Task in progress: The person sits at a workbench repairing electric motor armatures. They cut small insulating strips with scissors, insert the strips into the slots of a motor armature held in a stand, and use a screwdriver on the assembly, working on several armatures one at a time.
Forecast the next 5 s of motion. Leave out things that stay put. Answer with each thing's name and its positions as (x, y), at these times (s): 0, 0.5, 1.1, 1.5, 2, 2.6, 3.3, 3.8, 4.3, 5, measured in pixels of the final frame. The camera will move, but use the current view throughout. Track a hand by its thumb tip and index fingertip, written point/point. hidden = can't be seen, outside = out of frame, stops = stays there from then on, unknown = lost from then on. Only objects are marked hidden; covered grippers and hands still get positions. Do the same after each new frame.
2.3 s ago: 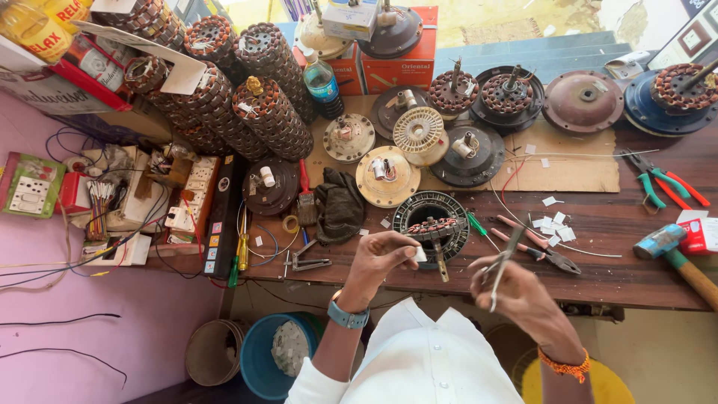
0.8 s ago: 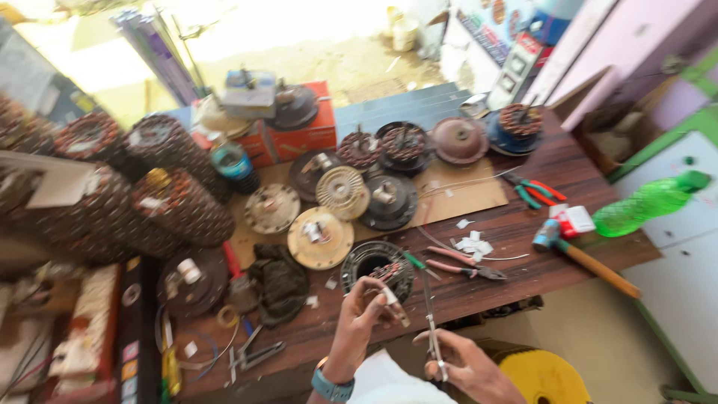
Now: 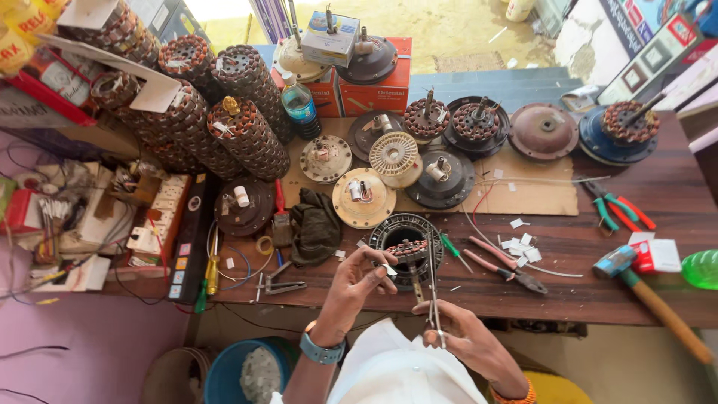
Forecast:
steel scissors: (434, 292) (440, 280) (420, 310) (425, 303) (428, 303) (492, 265) (472, 256) (453, 276) (417, 261) (415, 307)
small white insulating strip: (389, 269) (398, 272) (397, 269) (400, 265) (402, 266) (396, 284) (417, 294) hidden hidden (401, 271)
left hand: (376, 270)/(378, 268) (390, 269)/(392, 260) (393, 260)/(395, 261) (395, 257)/(397, 256) (398, 257)/(401, 258) (406, 289)/(401, 270) (408, 295)/(417, 287) (405, 297)/(402, 293) (369, 293)/(371, 285) (395, 264)/(397, 263)
right hand: (418, 335)/(411, 312) (423, 340)/(413, 307) (426, 378)/(411, 346) (432, 376)/(418, 343) (441, 375)/(426, 345) (433, 299)/(438, 271) (427, 295)/(427, 277) (404, 304)/(412, 290) (381, 295)/(386, 279) (423, 380)/(402, 338)

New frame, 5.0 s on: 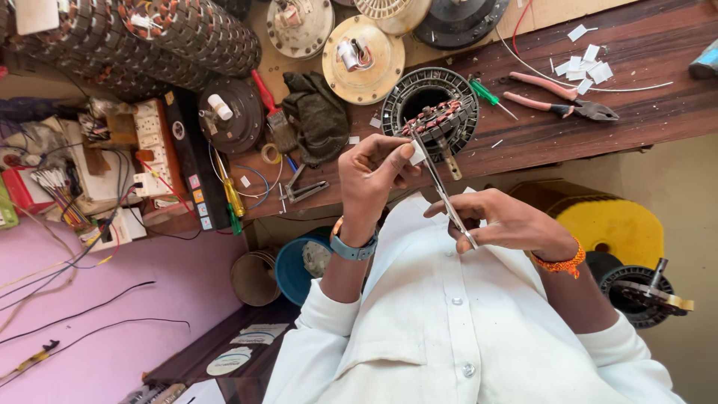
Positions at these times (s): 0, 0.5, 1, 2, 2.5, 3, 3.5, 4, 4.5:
steel scissors: (439, 185) (435, 187) (436, 182) (424, 178) (428, 187) (432, 192) (433, 189) (440, 186) (446, 189)
small white insulating strip: (416, 154) (411, 154) (413, 152) (398, 130) (400, 138) (404, 137) (408, 131) (414, 127) (430, 148)
left hand: (407, 147)/(410, 144) (404, 147)/(408, 144) (406, 143)/(408, 143) (388, 131)/(392, 122) (390, 137)/(396, 131) (394, 136)/(400, 130) (397, 129)/(402, 124) (405, 125)/(411, 121) (424, 143)/(427, 141)
right hand: (457, 253)/(430, 218) (458, 250)/(435, 220) (468, 243)/(446, 218) (457, 240)/(437, 207) (464, 241)/(449, 220) (463, 242)/(443, 222) (467, 239)/(446, 220) (466, 235)/(455, 220) (477, 243)/(452, 223)

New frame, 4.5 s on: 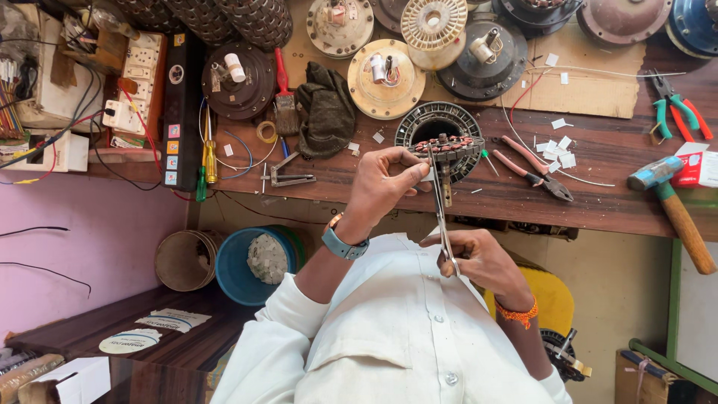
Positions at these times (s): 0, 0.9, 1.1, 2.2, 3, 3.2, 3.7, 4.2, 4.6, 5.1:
steel scissors: (440, 210) (477, 183) stops
small white insulating strip: (429, 174) (398, 167) (392, 169) (283, 235) (338, 176) (333, 182) (355, 178) (393, 173) (402, 180) (391, 175)
left hand: (425, 167)/(427, 168) (393, 168)/(392, 165) (388, 172)/(388, 158) (282, 234)/(281, 235) (333, 181)/(333, 180) (327, 185)/(328, 184) (348, 181)/(346, 182) (387, 174)/(387, 175) (397, 178)/(398, 180) (387, 172)/(388, 174)
right hand: (442, 270)/(423, 247) (473, 199)/(482, 193) (499, 157)/(500, 148) unknown

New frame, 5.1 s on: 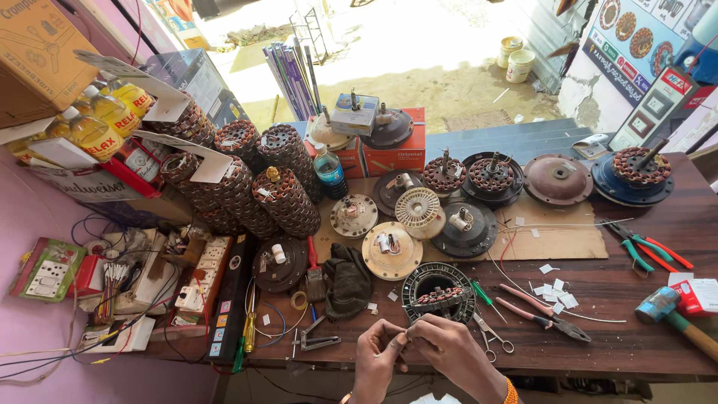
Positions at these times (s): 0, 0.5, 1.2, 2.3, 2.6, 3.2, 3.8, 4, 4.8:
small white insulating strip: (406, 334) (405, 322) (413, 318) (417, 324) (418, 328) (413, 331) hidden hidden (411, 338)
left hand: (404, 333)/(405, 335) (402, 326)/(402, 325) (413, 320)/(413, 313) (411, 326)/(412, 323) (416, 327)/(416, 325) (410, 331)/(411, 331) (408, 322)/(407, 319) (406, 321)/(405, 318) (411, 348)/(407, 331)
right hand: (412, 342)/(411, 334) (412, 323)/(407, 318) (420, 319)/(415, 313) (425, 326)/(425, 317) (422, 331)/(422, 320) (418, 338)/(417, 326) (419, 322)/(415, 313) (416, 321)/(412, 315) (417, 337)/(417, 337)

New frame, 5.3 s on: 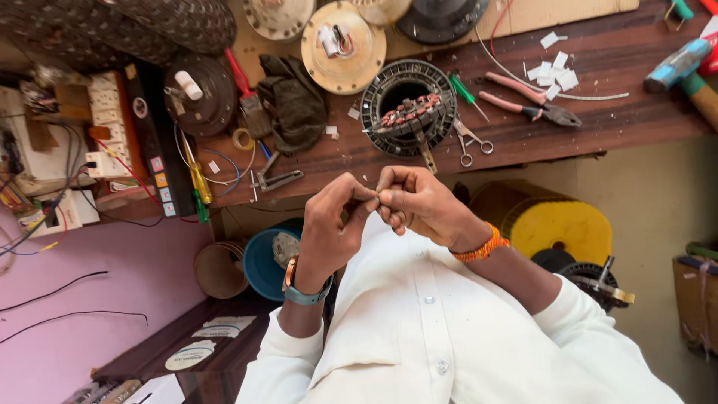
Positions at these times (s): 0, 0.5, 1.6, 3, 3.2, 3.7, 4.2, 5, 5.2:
small white insulating strip: (378, 198) (459, 137) (423, 101) (429, 104) hidden hidden hidden hidden hidden
copper-wound motor armature with shaft: (412, 117) (418, 115) (406, 105) (411, 103) (413, 99) (411, 141) (408, 156) (410, 154) (405, 149)
left hand: (377, 200)/(367, 196) (418, 135)/(423, 96) (413, 108)/(416, 86) (430, 115)/(431, 104) (428, 114)/(432, 99) (419, 159)/(432, 120) (426, 169)/(406, 144) (421, 167)/(408, 147) (418, 159)/(404, 142)
right hand: (386, 194)/(385, 195) (460, 138)/(463, 132) (433, 100)/(432, 92) (445, 112)/(431, 105) (439, 112)/(426, 101) (424, 148)/(437, 126) (427, 172)/(422, 140) (430, 166)/(428, 138) (425, 163)/(422, 129)

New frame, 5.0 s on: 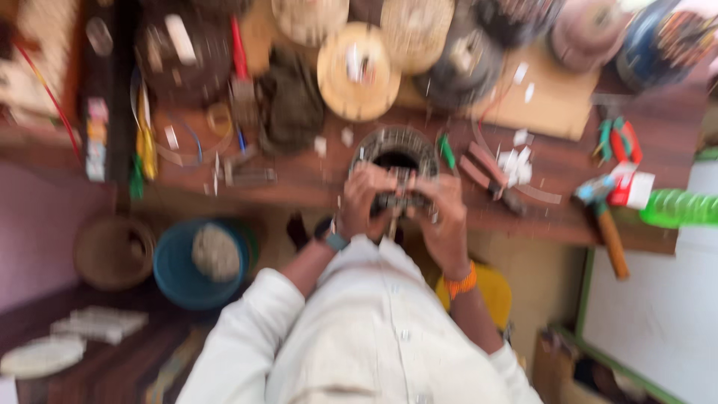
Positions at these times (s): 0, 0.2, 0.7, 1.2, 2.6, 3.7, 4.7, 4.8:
left hand: (400, 209)/(393, 187) (398, 201)/(389, 181) (400, 204)/(390, 185) (403, 205)/(390, 189) (381, 202)/(390, 180) (385, 210)/(401, 189) (390, 192)/(395, 173) (390, 193)/(394, 175)
right hand: (406, 210)/(414, 185) (402, 206)/(411, 175) (410, 207)/(412, 184) (409, 205)/(412, 186) (408, 204)/(412, 179) (399, 211)/(405, 189) (412, 199)/(408, 170) (408, 196)/(408, 170)

